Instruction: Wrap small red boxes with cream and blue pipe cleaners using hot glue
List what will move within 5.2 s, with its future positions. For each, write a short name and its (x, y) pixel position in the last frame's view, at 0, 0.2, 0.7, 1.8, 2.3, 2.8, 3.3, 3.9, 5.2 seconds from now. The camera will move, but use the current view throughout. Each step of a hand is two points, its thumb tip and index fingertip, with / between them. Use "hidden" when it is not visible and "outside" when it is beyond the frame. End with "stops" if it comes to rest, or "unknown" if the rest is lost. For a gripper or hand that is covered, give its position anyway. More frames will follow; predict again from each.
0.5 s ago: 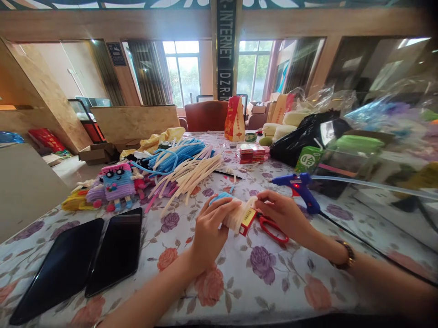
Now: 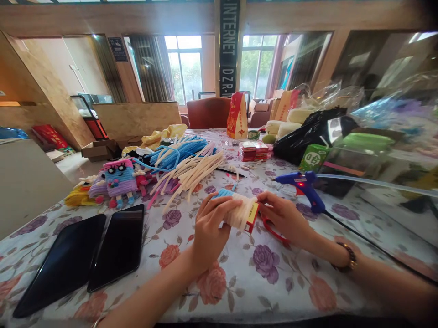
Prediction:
left hand: (228, 212)/(242, 204) (227, 215)/(244, 210) (236, 224)/(251, 222) (233, 215)/(243, 202) (230, 214)/(238, 200) (248, 220)/(238, 199) (241, 217)/(236, 200) (238, 219)/(235, 201) (245, 223)/(241, 201)
right hand: (255, 204)/(255, 207) (255, 203)/(254, 207) (255, 206)/(254, 209) (252, 212)/(247, 206) (248, 214)/(239, 203) (249, 215)/(242, 199) (247, 219)/(242, 201) (247, 219)/(240, 202) (250, 223)/(244, 192)

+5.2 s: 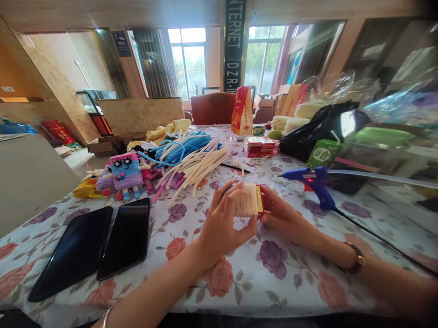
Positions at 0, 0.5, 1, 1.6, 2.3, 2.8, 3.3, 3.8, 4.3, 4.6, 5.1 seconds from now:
small red box wrapped in cream and blue pipe cleaners: (244, 200) (244, 200) (249, 201) (255, 209) (255, 209) (254, 207) (252, 205) (250, 205) (248, 200) stops
left hand: (252, 217)/(249, 195) (252, 218)/(250, 196) (254, 215)/(252, 193) (249, 216)/(261, 203) (249, 219)/(262, 204) (249, 219)/(262, 202) (252, 217)/(257, 194) (246, 214)/(255, 191) stops
right hand: (258, 217)/(251, 186) (258, 217)/(252, 186) (265, 216)/(257, 189) (272, 193)/(268, 192) (268, 190)/(263, 192) (266, 193)/(261, 194) (263, 200)/(261, 197) (265, 200)/(254, 189) (258, 223)/(252, 189) (259, 220)/(252, 190) (261, 219)/(253, 189)

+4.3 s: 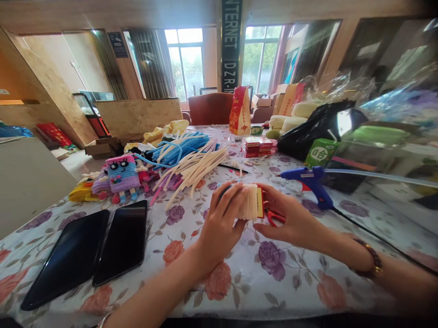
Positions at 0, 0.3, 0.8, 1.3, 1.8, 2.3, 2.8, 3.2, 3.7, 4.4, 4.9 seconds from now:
left hand: (240, 211)/(250, 190) (244, 212)/(251, 191) (244, 213)/(252, 193) (241, 213)/(253, 193) (242, 213)/(254, 194) (242, 216)/(257, 198) (241, 217)/(258, 201) (241, 217)/(258, 200) (245, 217)/(252, 194) (248, 221)/(250, 194) (248, 220)/(251, 195)
right hand: (256, 224)/(249, 190) (257, 221)/(250, 191) (259, 220)/(250, 190) (258, 222)/(251, 190) (258, 214)/(250, 193) (266, 213)/(250, 194) (264, 206)/(252, 194) (262, 204)/(252, 196) (260, 219)/(244, 197) (258, 221)/(244, 201) (258, 222)/(249, 207)

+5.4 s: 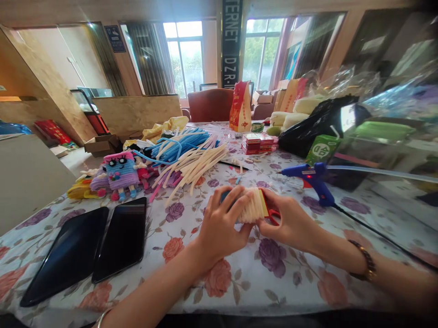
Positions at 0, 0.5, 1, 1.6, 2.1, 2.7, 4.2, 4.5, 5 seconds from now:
left hand: (250, 219)/(252, 194) (252, 219)/(253, 197) (251, 218)/(252, 193) (247, 216)/(252, 193) (245, 214)/(256, 186) (251, 219)/(253, 179) (247, 209)/(258, 193) (248, 209)/(257, 188) (250, 210)/(256, 193)
right hand: (259, 222)/(252, 205) (261, 223)/(254, 207) (264, 218)/(246, 195) (261, 220)/(245, 193) (254, 218)/(248, 185) (254, 221)/(249, 187) (258, 214)/(248, 196) (257, 214)/(249, 189) unknown

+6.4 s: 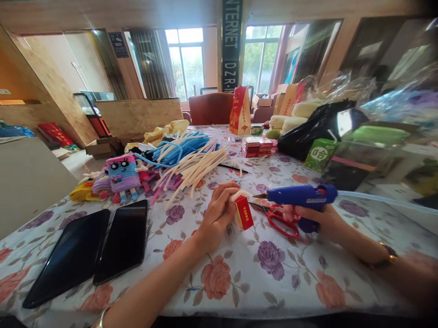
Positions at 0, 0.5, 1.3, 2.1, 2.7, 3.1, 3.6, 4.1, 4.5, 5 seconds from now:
small red box wrapped in cream and blue pipe cleaners: (240, 210) (242, 215) (244, 224) (244, 223) (242, 220) (241, 219) (240, 218) (240, 217) (230, 203) (235, 200)
blue hot glue gun: (306, 199) (305, 204) (301, 207) (300, 206) (300, 203) (300, 203) (300, 203) (300, 204) (299, 202) (307, 182)
left hand: (237, 202)/(246, 197) (242, 207)/(250, 203) (245, 211)/(255, 210) (243, 210)/(250, 202) (239, 208)/(243, 197) (238, 207)/(242, 196) (236, 205)/(240, 195) (234, 202)/(239, 193) (219, 190)/(222, 183) (228, 197)/(228, 185)
right hand: (292, 205)/(289, 215) (286, 215)/(285, 221) (282, 219)/(281, 222) (281, 217)/(288, 225) (281, 214)/(290, 224) (281, 214)/(292, 224) (281, 215)/(289, 222) (281, 215)/(289, 223) (280, 213)/(280, 220) (292, 186)/(298, 195)

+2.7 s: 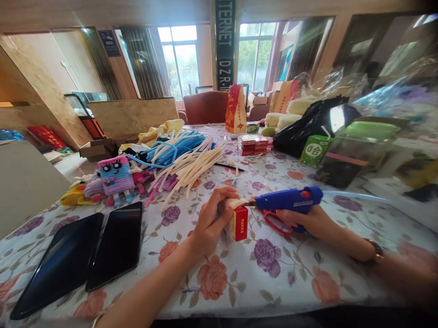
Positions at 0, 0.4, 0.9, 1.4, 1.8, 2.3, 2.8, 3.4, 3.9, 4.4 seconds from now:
small red box wrapped in cream and blue pipe cleaners: (237, 220) (236, 219) (235, 217) (234, 216) (224, 202) (229, 200) (239, 203) stops
blue hot glue gun: (294, 200) (294, 200) (294, 200) (294, 201) (293, 200) (301, 179) (307, 174) (309, 177) stops
left hand: (233, 207)/(237, 196) (232, 206)/(236, 195) (230, 204)/(235, 194) (228, 201)/(233, 192) (213, 190)/(216, 182) (222, 197)/(222, 185) (238, 206)/(242, 193) (244, 208)/(244, 191) stops
right hand: (275, 211)/(285, 221) (276, 211)/(288, 222) (276, 212)/(284, 220) (276, 213)/(285, 221) (275, 210)/(275, 217) (287, 183)/(293, 192) (295, 180)/(305, 189) (277, 196)/(276, 198) (260, 200)/(246, 196) (255, 197)/(248, 200)

